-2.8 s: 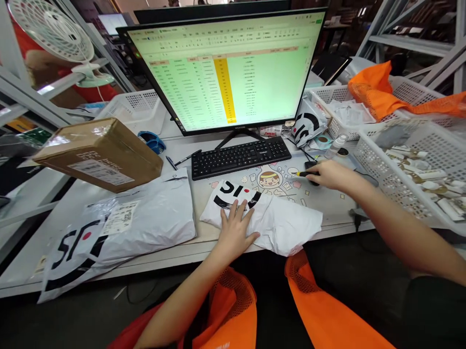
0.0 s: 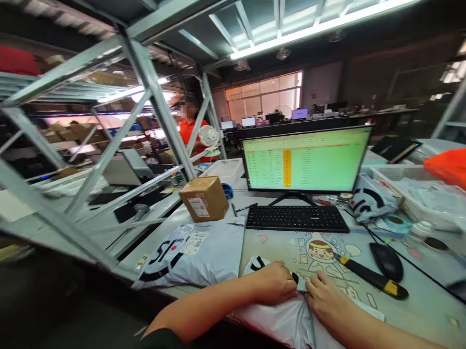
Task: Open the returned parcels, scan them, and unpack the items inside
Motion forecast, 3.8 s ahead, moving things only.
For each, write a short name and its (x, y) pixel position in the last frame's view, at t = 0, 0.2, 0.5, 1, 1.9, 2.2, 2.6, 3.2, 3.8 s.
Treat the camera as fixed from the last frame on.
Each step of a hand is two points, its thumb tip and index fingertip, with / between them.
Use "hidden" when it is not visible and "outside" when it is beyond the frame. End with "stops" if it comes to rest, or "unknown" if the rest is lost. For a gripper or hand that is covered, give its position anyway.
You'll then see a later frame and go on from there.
small white plastic mailer bag with black logo: (299, 308) (297, 318) (299, 309) (290, 268) (295, 274) (289, 273) (294, 279) (294, 285) (292, 271)
left hand: (295, 297)/(285, 292) (296, 299)/(287, 297) (293, 280)/(284, 284) (289, 256)/(297, 259) (273, 270)/(261, 266) (275, 266)/(268, 266) (288, 302)/(279, 296) (287, 287)/(292, 271) (283, 258)/(282, 263)

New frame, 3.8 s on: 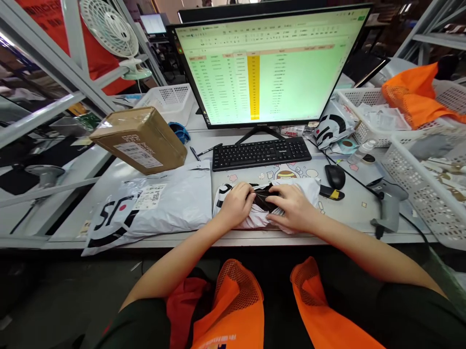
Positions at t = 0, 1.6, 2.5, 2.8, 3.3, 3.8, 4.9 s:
small white plastic mailer bag with black logo: (264, 204) (265, 238) (273, 236) (275, 235) (281, 225) (287, 226) (262, 200)
left hand: (254, 194)/(254, 199) (256, 267)/(252, 266) (260, 252)/(267, 255) (258, 271)/(258, 264) (267, 262)/(257, 253) unknown

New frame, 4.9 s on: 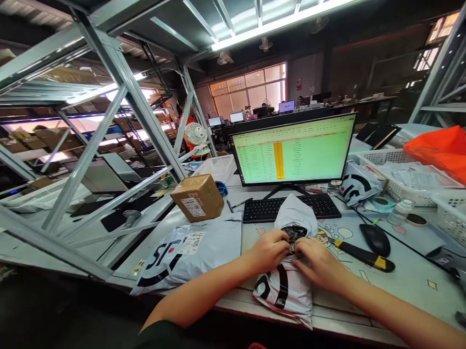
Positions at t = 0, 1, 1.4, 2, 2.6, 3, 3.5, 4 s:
small white plastic mailer bag with black logo: (290, 257) (300, 246) (294, 244) (295, 252) (296, 245) (298, 249) (299, 255) (302, 249)
left hand: (289, 252)/(291, 253) (279, 249)/(270, 250) (291, 274)/(290, 270) (296, 259)/(291, 255) (295, 249)/(293, 253) (298, 253)/(293, 259) (303, 258)/(297, 266) (300, 252)/(298, 255)
right hand: (295, 261)/(295, 256) (322, 264)/(334, 269) (302, 257)/(296, 258) (299, 256)/(299, 259) (299, 247)/(297, 248) (302, 254)/(302, 255) (302, 256)/(300, 254) (300, 241)/(300, 237)

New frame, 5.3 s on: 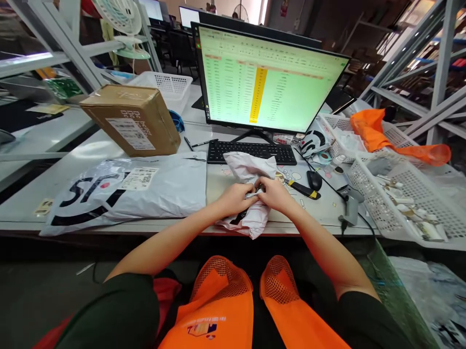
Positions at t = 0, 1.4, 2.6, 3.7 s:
small white plastic mailer bag with black logo: (250, 190) (251, 185) (250, 204) (244, 213)
left hand: (256, 197)/(251, 198) (245, 194)/(247, 200) (262, 226)/(263, 215) (248, 226)/(239, 234)
right hand: (260, 193)/(255, 188) (251, 208)/(250, 200) (280, 218)/(274, 218) (291, 241)/(300, 244)

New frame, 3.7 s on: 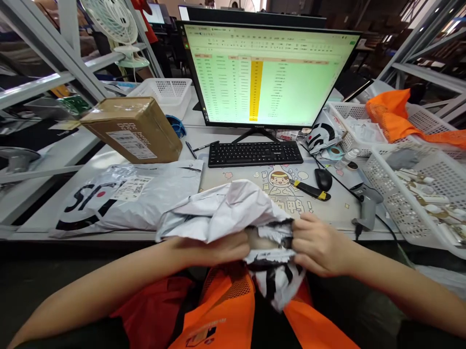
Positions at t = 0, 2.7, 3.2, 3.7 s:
small white plastic mailer bag with black logo: (240, 225) (241, 213) outside hidden
flat beige pouch with black lettering: (261, 240) (279, 204) (291, 203) (276, 198)
left hand: (245, 239)/(236, 247) (241, 210)/(240, 202) (277, 235)/(286, 210) (272, 216)/(276, 194)
right hand: (290, 259)/(302, 260) (261, 235)/(251, 212) outside unknown

